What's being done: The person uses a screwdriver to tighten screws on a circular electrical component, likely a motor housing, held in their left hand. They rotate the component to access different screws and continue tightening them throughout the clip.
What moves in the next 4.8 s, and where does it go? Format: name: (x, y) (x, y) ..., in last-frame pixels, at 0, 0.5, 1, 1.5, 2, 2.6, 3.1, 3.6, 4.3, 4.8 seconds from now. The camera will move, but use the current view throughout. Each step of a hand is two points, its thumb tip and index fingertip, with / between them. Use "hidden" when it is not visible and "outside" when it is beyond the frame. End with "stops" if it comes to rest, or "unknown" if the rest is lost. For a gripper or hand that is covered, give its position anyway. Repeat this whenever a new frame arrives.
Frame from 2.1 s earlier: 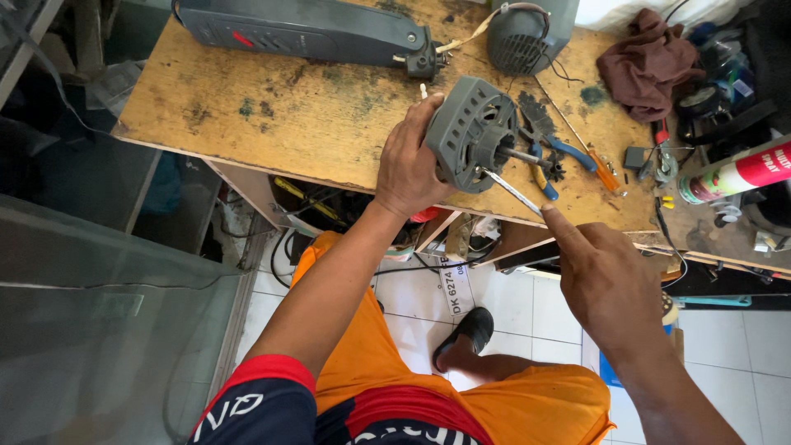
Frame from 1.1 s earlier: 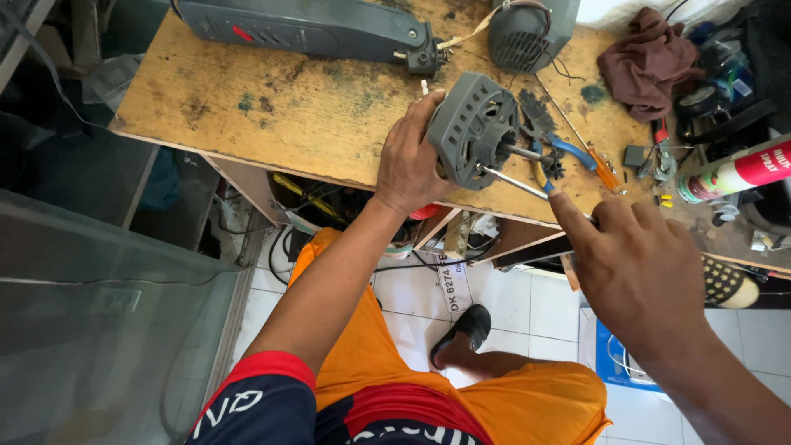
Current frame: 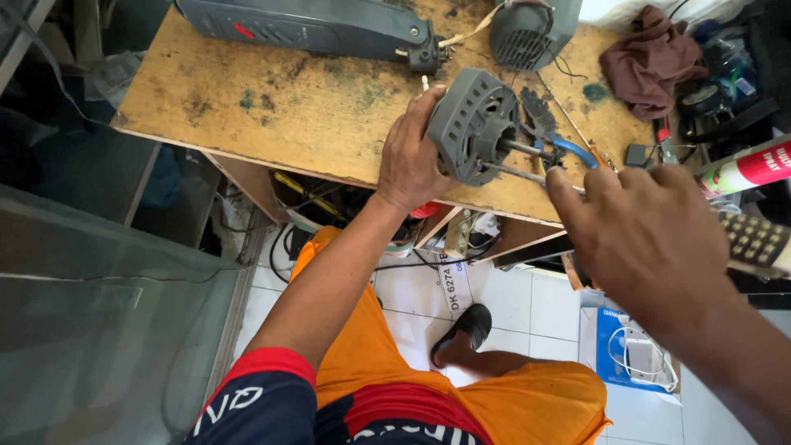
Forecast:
gray fan motor with housing: (472, 126) (472, 125) (472, 126) (473, 126) (474, 125) (471, 124) (473, 126) (474, 128) (465, 128) (437, 134)
large screwdriver with cream and brown patterned handle: (637, 210) (637, 204) (642, 211) (643, 208) (641, 199) (634, 189) (629, 209) (574, 236) (543, 250) (530, 248)
left hand: (478, 164)/(445, 100) (479, 163)/(444, 99) (477, 162)/(446, 103) (476, 163)/(442, 102) (478, 161)/(447, 101) (477, 160)/(446, 102) (476, 159)/(446, 103) (470, 185)/(448, 81) (444, 179)/(416, 89) (472, 218)/(470, 203)
right hand: (582, 221)/(566, 170) (584, 179)/(573, 173) (571, 214)/(561, 185) (538, 190)/(558, 174) (562, 178)/(563, 193) (548, 171)/(550, 190) (534, 202)/(530, 181) (513, 209)/(515, 206) (500, 209)/(503, 211) (485, 208)/(488, 207)

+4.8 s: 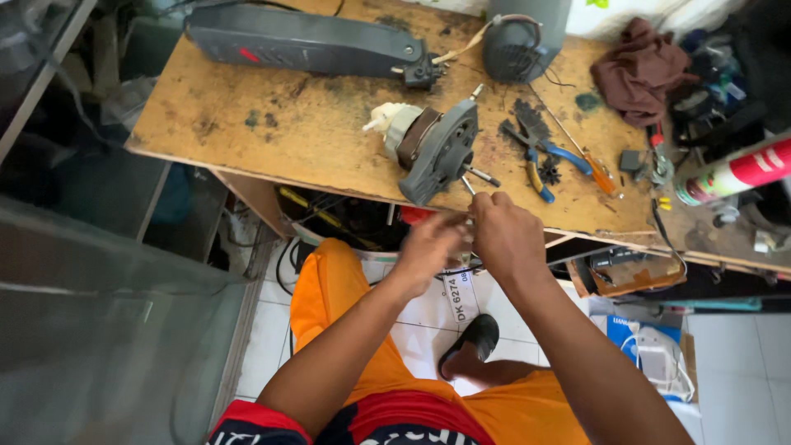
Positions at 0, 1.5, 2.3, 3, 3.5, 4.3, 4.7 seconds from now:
gray fan motor with housing: (431, 146) (440, 143) (430, 125) (431, 124) (430, 125) (435, 127) (457, 137)
large screwdriver with cream and brown patterned handle: (525, 255) (513, 304) (517, 264) (515, 255) (517, 254) (522, 253) (553, 251)
left hand: (468, 226)/(467, 212) (472, 131)/(466, 100) (440, 100)/(440, 74) (441, 99)/(442, 74) (440, 100)/(438, 74) (447, 103)/(441, 75) (487, 122)/(481, 100)
right hand: (480, 217)/(483, 216) (509, 334)/(528, 274) (516, 292)/(518, 254) (516, 284)/(513, 249) (518, 284)/(515, 247) (531, 285)/(520, 247) (557, 276)/(559, 244)

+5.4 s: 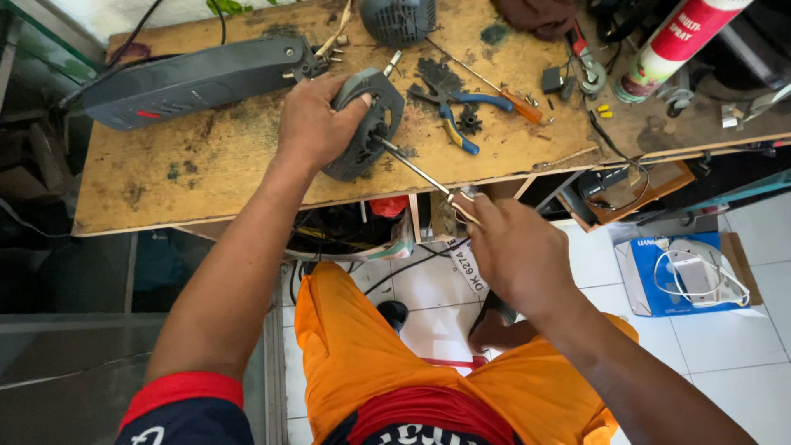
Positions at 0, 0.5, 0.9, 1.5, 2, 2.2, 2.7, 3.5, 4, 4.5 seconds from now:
left hand: (367, 96)/(359, 83) (366, 98)/(358, 77) (365, 99)/(357, 76) (366, 105)/(356, 96) (369, 103)/(357, 89) (367, 106)/(351, 91) (372, 105)/(354, 95) (370, 106)/(354, 98) (368, 107)/(352, 90) (369, 107)/(354, 89)
right hand: (474, 230)/(477, 203) (468, 212)/(476, 207) (470, 230)/(481, 208) (452, 215)/(456, 196) (461, 200)/(446, 188) (458, 220)/(447, 182) (449, 204)/(441, 175) (425, 180)/(418, 171) (434, 185)/(433, 180) (426, 178)/(429, 176)

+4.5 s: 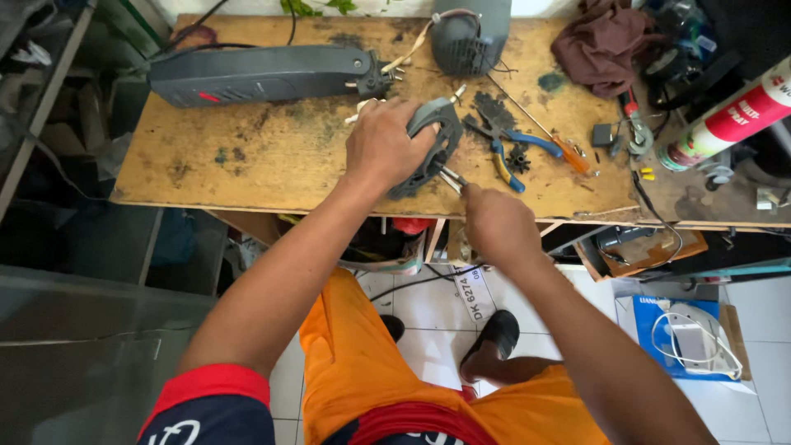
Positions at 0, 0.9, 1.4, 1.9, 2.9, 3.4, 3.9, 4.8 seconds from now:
gray fan motor with housing: (418, 146) (417, 145) (417, 146) (418, 141) (385, 139) (389, 139) (391, 144) (409, 155)
large screwdriver with cream and brown patterned handle: (507, 232) (510, 234) (483, 262) (460, 378) (483, 283) (474, 264) (478, 261) (499, 263)
left hand: (435, 132)/(421, 113) (434, 133)/(418, 114) (434, 133)/(418, 110) (421, 138)/(395, 95) (374, 162)/(351, 126) (375, 163)/(361, 134) (379, 167)/(352, 128) (405, 187)/(383, 138)
right hand: (471, 207)/(473, 206) (457, 208)/(464, 207) (454, 196)/(447, 208) (451, 366)/(443, 339) (484, 310)/(480, 269) (479, 296)/(472, 252) (484, 291)/(476, 251) (495, 283)/(492, 237)

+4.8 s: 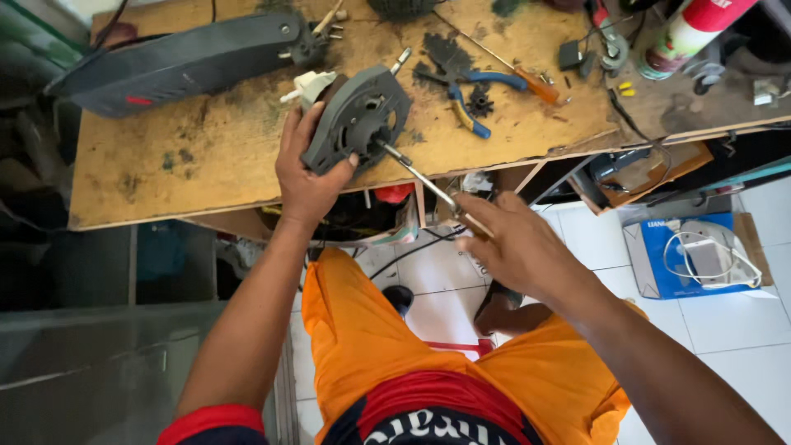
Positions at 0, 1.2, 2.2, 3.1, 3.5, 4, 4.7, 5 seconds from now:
large screwdriver with cream and brown patterned handle: (467, 219) (458, 232) (571, 62) (509, 39) (503, 35) (506, 23) (486, 38) (486, 38)
small black box capacitor: (570, 54) (570, 54) hidden hidden hidden hidden (572, 56) (586, 49)
left hand: (357, 156)/(320, 107) (355, 161)/(318, 106) (343, 160)/(294, 98) (349, 164)/(304, 102) (346, 159)/(303, 103) (350, 163)/(307, 103) (352, 163)/(304, 102) (393, 162)/(325, 112)
right hand: (466, 241)/(457, 193) (451, 217)/(436, 209) (563, 68)/(573, 57) (506, 46)/(526, 47) (498, 30)/(514, 34) (492, 33)/(512, 34) (571, 43)/(578, 36) (607, 27)/(616, 26)

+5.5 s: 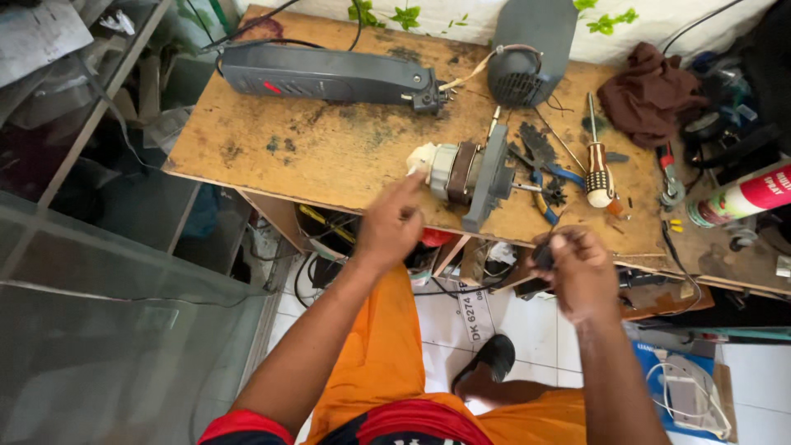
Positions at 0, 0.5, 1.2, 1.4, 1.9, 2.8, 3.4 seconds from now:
gray fan motor with housing: (470, 176) (470, 175) (476, 171) (479, 163) (468, 157) (486, 176) (486, 171)
small black box capacitor: (544, 256) (493, 242) hidden hidden hidden (544, 198) (538, 206)
left hand: (417, 217)/(426, 175) (424, 197)/(442, 140) (449, 201)/(436, 147) (455, 199)/(433, 148) (449, 204)/(428, 147) (462, 202)/(431, 135) (454, 181)/(418, 127)
right hand: (559, 239)/(562, 236) (501, 234)/(516, 192) (535, 177)/(516, 151) (538, 155)/(523, 146) (527, 144)/(510, 127) (531, 175)/(527, 176) (528, 178)/(530, 181)

